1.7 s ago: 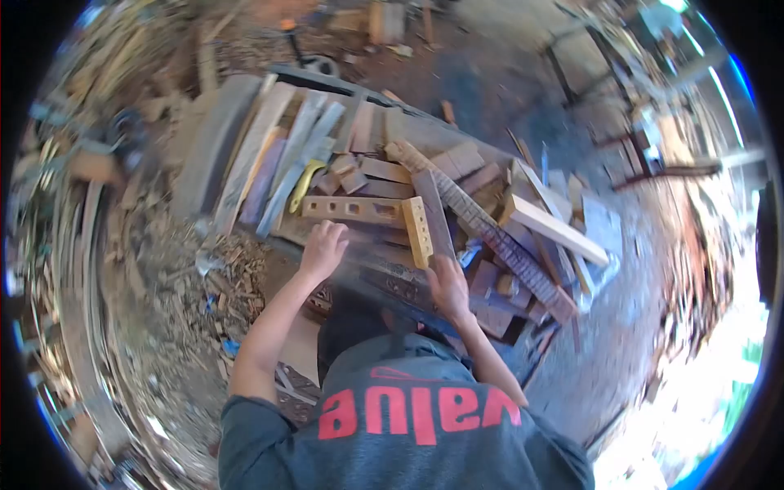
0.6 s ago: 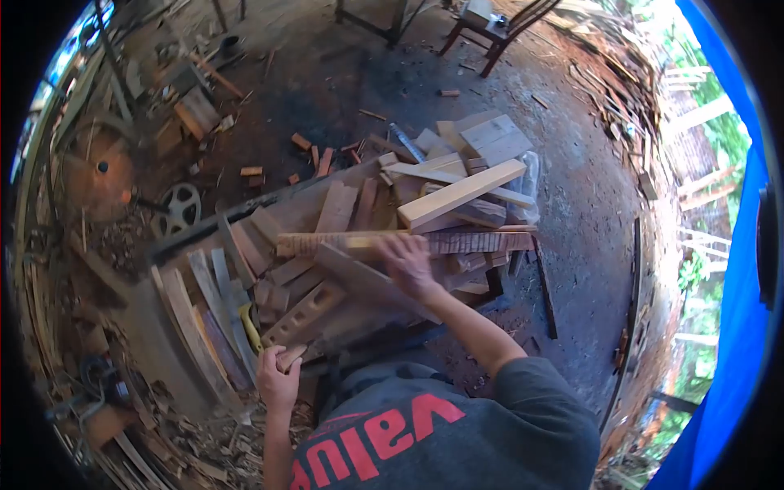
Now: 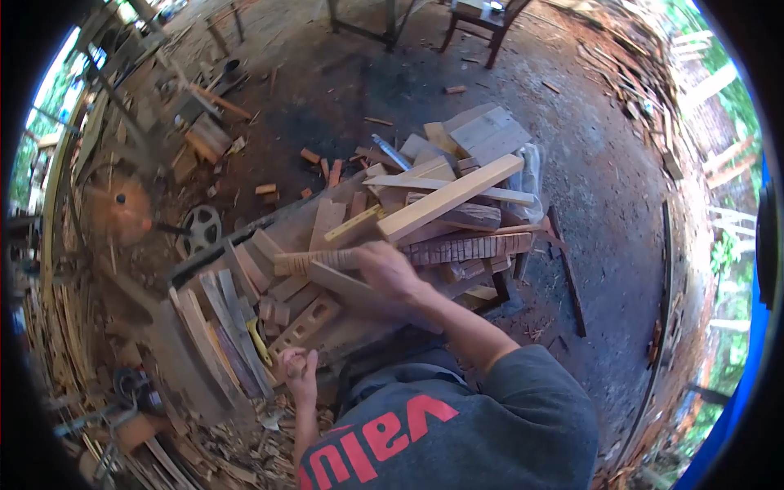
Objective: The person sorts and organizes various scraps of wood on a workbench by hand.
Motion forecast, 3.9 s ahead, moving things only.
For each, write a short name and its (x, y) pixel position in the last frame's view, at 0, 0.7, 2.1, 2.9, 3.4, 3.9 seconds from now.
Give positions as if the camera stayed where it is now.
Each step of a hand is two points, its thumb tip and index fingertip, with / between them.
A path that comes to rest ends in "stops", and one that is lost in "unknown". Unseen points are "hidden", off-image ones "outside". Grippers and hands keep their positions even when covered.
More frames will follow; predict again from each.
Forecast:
wooden-handled chisel: (296, 363) (285, 366) (259, 314) (280, 321) (339, 330) (331, 320)
thick pale wooden beam: (451, 197) (451, 197) (451, 197) (451, 197) (426, 202) (414, 217)
flat dark brown plank: (365, 295) (365, 295) (324, 201) (347, 269) stops
left hand: (313, 354)/(301, 352) (295, 356)/(291, 367) (273, 315)/(262, 303) (289, 321)/(277, 316) (359, 320)/(346, 315) (334, 318)/(326, 307)
right hand: (365, 266)/(358, 256) (420, 255)/(413, 244) (302, 275)/(312, 246) (371, 280)/(353, 257) (473, 191)/(455, 162) (473, 216)/(469, 200)

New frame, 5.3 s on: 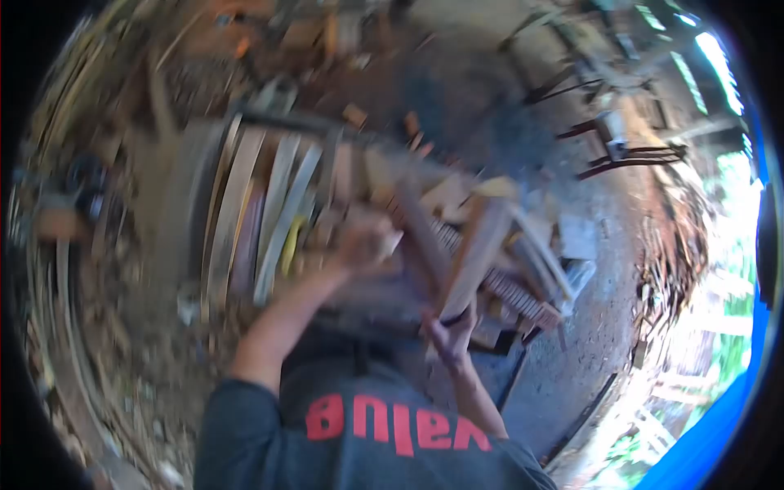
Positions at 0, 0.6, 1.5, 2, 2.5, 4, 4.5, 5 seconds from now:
wooden-handled chisel: (382, 243) (389, 246) (355, 232) (355, 237) (350, 233) (379, 254) (375, 244) (353, 238)
thick pale wooden beam: (472, 263) (467, 296) (433, 319) (421, 288) (390, 274) (486, 326) (415, 281) (456, 280)
left hand: (394, 241)/(379, 245) (397, 245)/(388, 239) (365, 227)/(355, 229) (371, 237)/(359, 233) (365, 235)/(356, 228) (385, 254)/(375, 248) (380, 242)/(371, 236) (363, 235)/(350, 231)
right hand: (424, 312)/(447, 290) (397, 324)/(415, 313) (359, 329)/(388, 317) (348, 313)/(380, 308) (360, 317)/(389, 309) (384, 336)/(419, 326) (376, 317)/(403, 310) (361, 317)/(398, 302)

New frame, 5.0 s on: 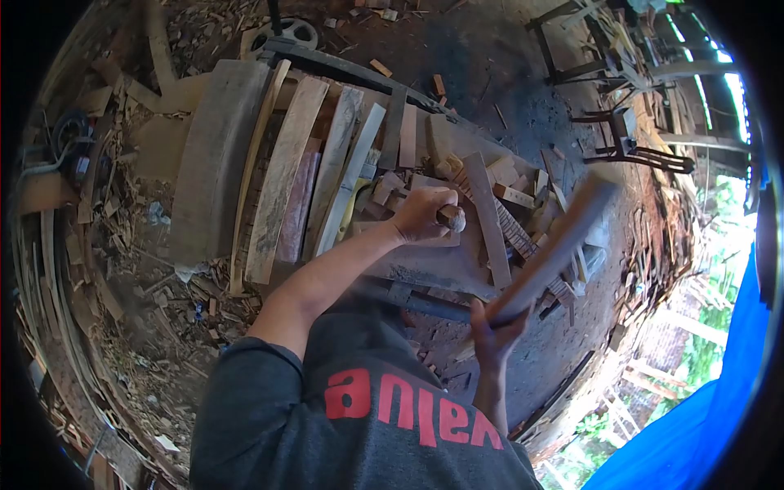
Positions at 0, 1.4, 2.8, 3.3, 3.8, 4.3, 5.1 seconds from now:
wooden-handled chisel: (448, 217) (385, 166) (445, 207) (451, 221) (450, 206) (458, 212) (432, 209)
thick pale wooden beam: (539, 267) (488, 214) (502, 233) (513, 245) (537, 278) (501, 241) (510, 240)
left hand: (458, 214)/(447, 209) (409, 163)/(396, 164) (453, 204)/(445, 201) (450, 226)/(452, 212) (455, 206)/(449, 198) (463, 208)/(459, 198) (450, 207)/(440, 209)
right hand: (472, 302)/(506, 289) (465, 262)/(498, 232) (462, 285)/(489, 277) (469, 294)/(496, 280) (474, 295)/(501, 291) (471, 286)/(493, 276) (492, 284)/(507, 263)

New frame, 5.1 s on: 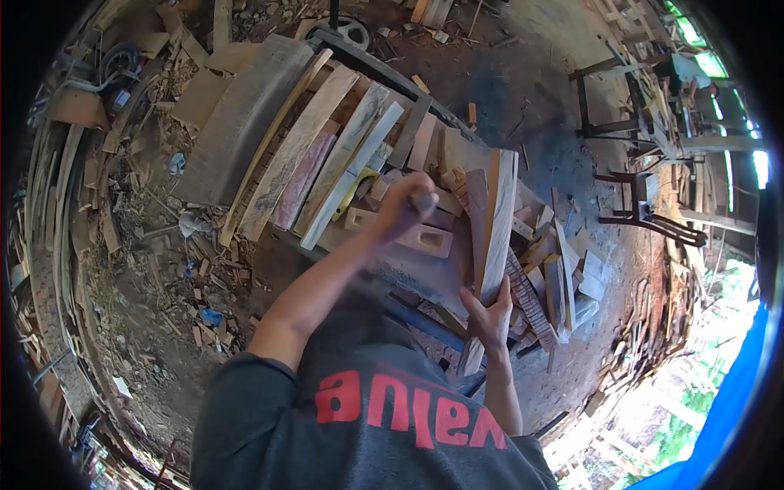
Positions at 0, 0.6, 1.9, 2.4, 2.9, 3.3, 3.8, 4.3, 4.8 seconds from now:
wooden-handled chisel: (421, 201) hidden (435, 237) (426, 232) (424, 240) (464, 267) (474, 268) (477, 252) (495, 274)
thick pale wooden beam: (494, 251) (449, 238) (493, 294) (485, 262) (482, 251) (504, 260) (531, 288) (563, 280) (552, 294)
left hand: (439, 204)/(429, 202) (432, 195)/(423, 195) (463, 240)/(450, 237) (451, 233)/(441, 234) (447, 239)/(443, 230) (476, 258)/(470, 255) (491, 265)/(483, 263) (492, 252)/(479, 250) (492, 276)/(496, 269)
right hand: (466, 290)/(487, 275) (453, 290)/(473, 268) (478, 328)/(492, 316) (480, 320)/(500, 298) (487, 308)/(502, 284) (491, 310)/(509, 296) (503, 332)/(523, 321) (515, 329)/(534, 314) (529, 333)/(543, 315)

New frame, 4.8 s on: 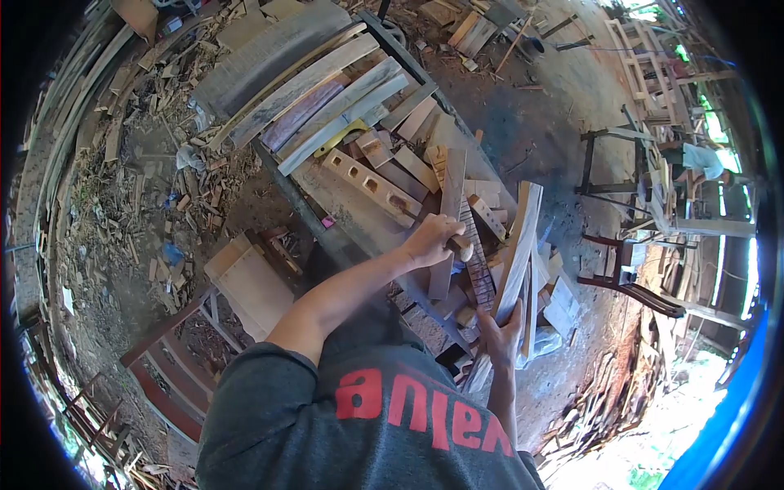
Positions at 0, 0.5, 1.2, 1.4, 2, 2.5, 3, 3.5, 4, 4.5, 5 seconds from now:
wooden-handled chisel: (456, 244) (438, 207) (439, 160) (440, 165) (420, 200) (431, 228) (432, 181) (421, 257) (438, 195) (427, 190) (409, 251)
thick pale wooden beam: (513, 272) (482, 254) (501, 258) (514, 243) (450, 230) (498, 253) (474, 215) (478, 258) (531, 234) (454, 231) (477, 251)
left hand: (452, 247)/(457, 237) (447, 208)/(441, 203) (462, 174)/(443, 174) (462, 179)/(443, 178) (441, 208)/(433, 205) (451, 229)/(437, 225) (447, 192)/(438, 189) (438, 257)/(430, 254) (454, 207)/(439, 204) (449, 200)/(441, 195) (426, 269)/(417, 263)
right hand: (481, 309)/(501, 298) (466, 302)/(490, 291) (467, 301)/(487, 295) (471, 290)/(497, 282) (443, 286)/(467, 275) (464, 295)/(486, 287) (468, 269)/(492, 256) (453, 298)/(474, 295) (485, 288)/(504, 268) (441, 281)/(467, 272) (454, 289)/(477, 285)

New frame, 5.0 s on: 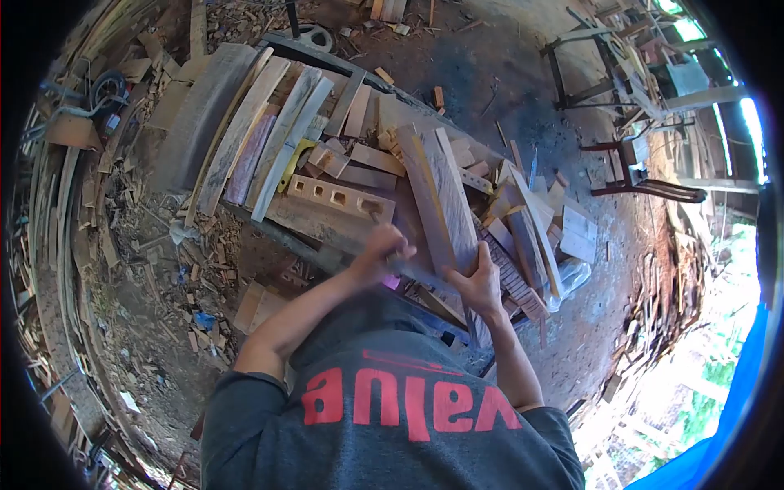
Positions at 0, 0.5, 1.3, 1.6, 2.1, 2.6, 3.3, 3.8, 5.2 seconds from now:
wooden-handled chisel: (391, 249) (370, 180) (374, 228) (392, 254) (367, 195) (359, 221) (348, 189) (360, 186) (333, 194)
thick pale wooden beam: (457, 223) (468, 160) (415, 220) (469, 236) (408, 195) (411, 210) (442, 170) (417, 173) (423, 182)
left hand: (414, 259)/(402, 258) (398, 189)/(381, 191) (394, 237)/(388, 236) (410, 258)/(401, 259) (396, 204)/(382, 202) (384, 222)/(374, 219) (378, 198)/(365, 201) (382, 200)/(382, 188) (358, 179)/(351, 188)
right hand: (446, 269)/(470, 255) (457, 265)/(484, 224) (429, 280)/(450, 258) (453, 282)/(475, 266) (437, 270)/(455, 236) (431, 266)/(451, 234) (452, 251)/(473, 209) (439, 260)/(459, 226) (437, 258)/(458, 231)

